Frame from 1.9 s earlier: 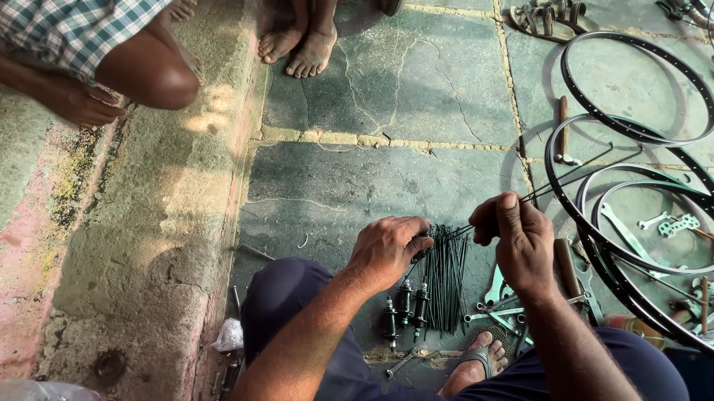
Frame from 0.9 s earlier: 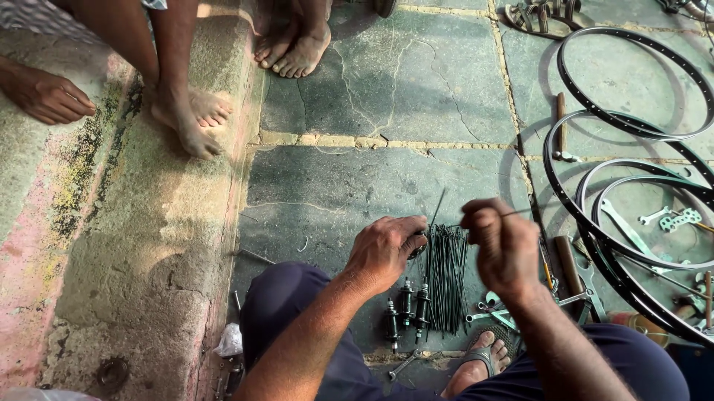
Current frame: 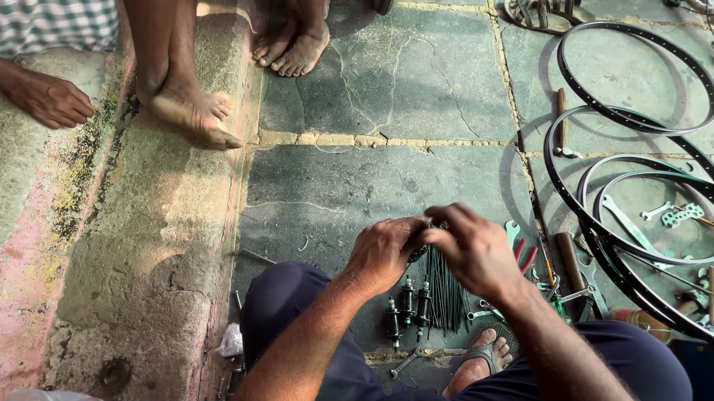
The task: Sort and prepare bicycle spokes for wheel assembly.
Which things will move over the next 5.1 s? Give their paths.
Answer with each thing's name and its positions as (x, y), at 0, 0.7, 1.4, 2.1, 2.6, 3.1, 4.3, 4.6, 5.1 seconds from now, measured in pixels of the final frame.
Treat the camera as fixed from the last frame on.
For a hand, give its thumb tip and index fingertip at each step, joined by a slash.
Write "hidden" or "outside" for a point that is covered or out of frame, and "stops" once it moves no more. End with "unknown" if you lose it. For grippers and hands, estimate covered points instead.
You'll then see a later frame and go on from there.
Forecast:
black bicycle wheel hub: (417, 243) (411, 225) (417, 238) (413, 242) (413, 237) (422, 244) (427, 230) stops
bunch of black spokes: hidden hidden (455, 288) hidden hidden (460, 279) (537, 226) (566, 213) (564, 201)
left hand: (421, 237)/(425, 222) (418, 226)/(412, 208) (413, 237)/(414, 225) (416, 232)/(412, 224) (417, 226)/(413, 218) (428, 232)/(425, 221) (432, 218)/(428, 207) (436, 221)/(432, 208) (437, 221)/(432, 210)
right hand: (427, 234)/(431, 212) (416, 221)/(408, 215) (465, 282)/(475, 285) unknown

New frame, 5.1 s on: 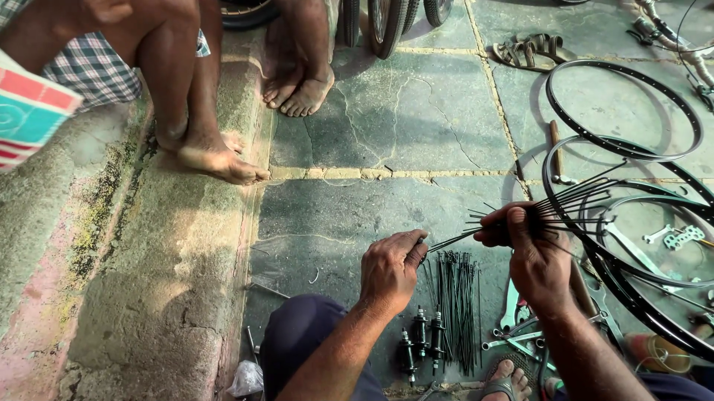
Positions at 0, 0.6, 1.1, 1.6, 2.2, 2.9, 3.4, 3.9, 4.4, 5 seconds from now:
black bicycle wheel hub: (421, 252) (425, 254) (423, 255) (421, 255) (421, 254) (435, 256) (465, 255) (469, 274) (455, 219) (399, 260)
bunch of black spokes: (535, 217) (449, 225) (501, 222) (475, 241) (497, 211) (453, 269) (475, 256) (496, 244) (518, 231) (687, 328)
left hand: (427, 244)/(422, 234) (429, 250)/(430, 237) (430, 249)/(429, 240) (430, 250)/(428, 239) (428, 250)/(428, 237) (439, 250)/(440, 236) (490, 276)/(484, 255) (436, 230)/(488, 255) (442, 259)/(424, 261) (380, 233)/(370, 241)
right hand: (517, 212)/(495, 217) (439, 238)/(447, 238) (479, 225)/(472, 220) (459, 238)/(450, 222) (473, 214)/(466, 209) (423, 291)/(437, 240) (455, 243)/(454, 230) (496, 241)/(500, 231) (499, 255)/(513, 227) (668, 319)/(648, 321)

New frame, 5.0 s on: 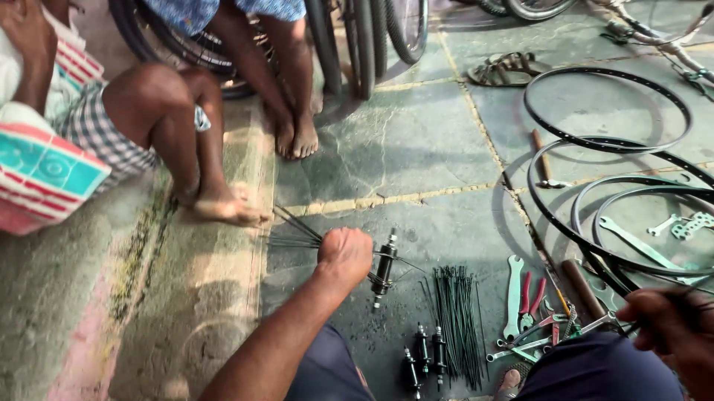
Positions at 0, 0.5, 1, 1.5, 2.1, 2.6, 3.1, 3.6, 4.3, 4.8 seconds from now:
black bicycle wheel hub: (385, 268) (382, 288) (375, 307) (371, 309) (368, 313) (369, 303) (368, 299) (369, 295) stops
bunch of black spokes: (667, 306) (555, 269) (462, 274) (406, 292) (419, 272) (446, 253) (427, 252) (423, 258) (464, 237) (452, 230)
left hand: (364, 245)/(357, 253) (364, 263)/(335, 268) (360, 275)/(326, 282) (361, 279)/(325, 283) (356, 281)/(321, 285) (354, 272)/(320, 278) (350, 269)/(319, 275) stops
right hand: (647, 300)/(632, 305) (535, 269)/(514, 264) (433, 272)/(421, 268) (394, 306)/(390, 287) (398, 273)/(396, 276) (435, 246)/(422, 248) (406, 257)/(399, 261) (405, 269)/(404, 266) (450, 239)/(445, 228) (420, 238)/(418, 233)

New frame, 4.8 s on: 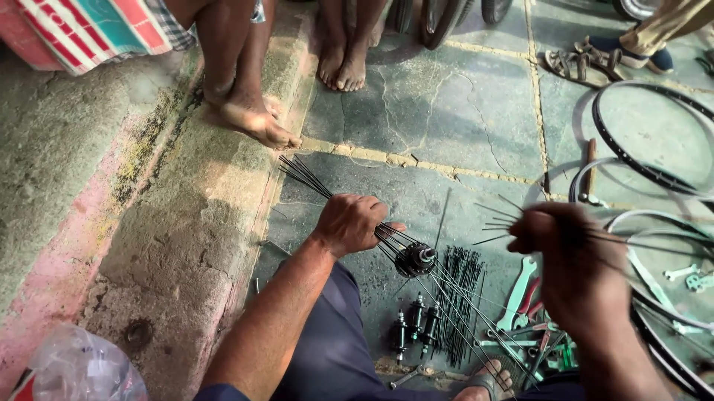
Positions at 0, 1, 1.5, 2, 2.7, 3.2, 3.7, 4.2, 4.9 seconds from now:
black bicycle wheel hub: (415, 261) (423, 254) (423, 252) (421, 252) (421, 245) (423, 244) stops
bunch of black spokes: (569, 232) (566, 252) (535, 260) (486, 268) (485, 263) (533, 257) (587, 315) (543, 273) (537, 275)
left hand: (404, 226)/(369, 222) (407, 218)/(374, 217) (407, 219)/(374, 220) (406, 218)/(375, 217) (404, 215)/(373, 216) (406, 214)/(374, 216) (398, 205)/(374, 217) (408, 213)/(376, 218) (409, 210)/(376, 215)
right hand: (524, 228)/(517, 220) (539, 235)/(525, 227) (502, 249)/(498, 234) (455, 241)/(458, 236) (466, 250)/(466, 238) (534, 252)/(513, 236) (595, 288)/(547, 290) (559, 268)/(516, 264) (546, 271)/(510, 267)

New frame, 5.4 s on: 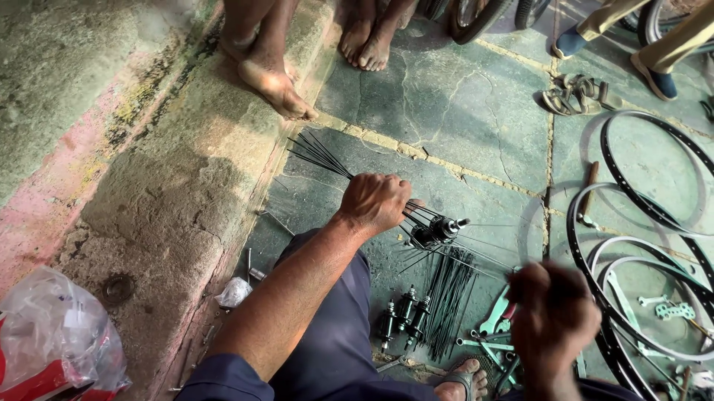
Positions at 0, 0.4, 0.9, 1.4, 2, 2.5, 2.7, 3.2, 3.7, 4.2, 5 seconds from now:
black bicycle wheel hub: (436, 233) (438, 233) (506, 302) (470, 238) (450, 239) (434, 239) (420, 226) (410, 235) (417, 242) (419, 241) (412, 240)
bunch of black spokes: (552, 290) (542, 291) (525, 302) (509, 312) (565, 348) (636, 394) (576, 327) (580, 278) (560, 278) (582, 285) (549, 242)
left hand: (414, 191)/(390, 203) (412, 189)/(394, 201) (534, 253)/(499, 241) (458, 182)/(429, 183) (475, 341)/(473, 311) (460, 181)/(436, 206) (421, 156)/(418, 189) (415, 168)/(415, 197) (435, 177)/(428, 203) (441, 201)/(429, 206) (431, 193)/(422, 207)
right hand: (540, 264)/(529, 266) (511, 276)/(513, 277) (494, 240)/(474, 237) (489, 323)/(478, 314) (526, 303)/(538, 307) (588, 335)/(584, 328) (558, 328)/(552, 307) (565, 274)/(561, 257) (546, 267)/(539, 256) (577, 287)/(568, 271) (521, 237)/(511, 231)

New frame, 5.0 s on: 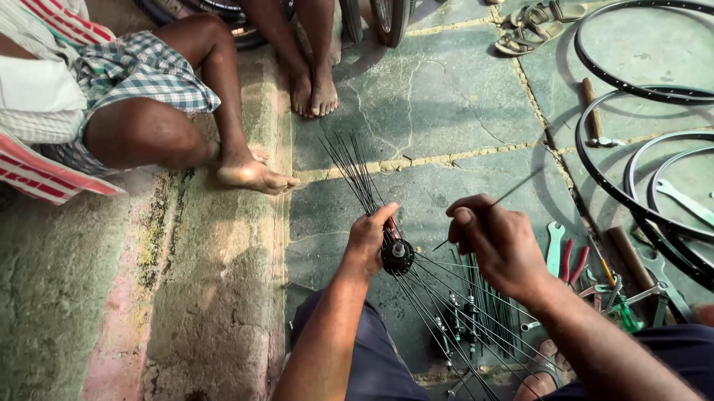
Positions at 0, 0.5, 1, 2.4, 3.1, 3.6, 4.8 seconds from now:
black bicycle wheel hub: (397, 255) (391, 251) (398, 256) (374, 246) (390, 231) (396, 229) (399, 235)
bunch of black spokes: (489, 207) (476, 230) (466, 226) hidden hidden hidden hidden
left hand: (392, 205)/(391, 221) (383, 201)/(381, 216) (395, 204)/(396, 217) (346, 199)/(359, 205) (353, 190)/(369, 202) (363, 187)/(377, 201) (367, 191)/(375, 207)
right hand: (458, 216)/(454, 213) (464, 228)/(450, 233) (450, 223)/(439, 223) (495, 299)/(510, 302) (663, 203)/(648, 201) unknown

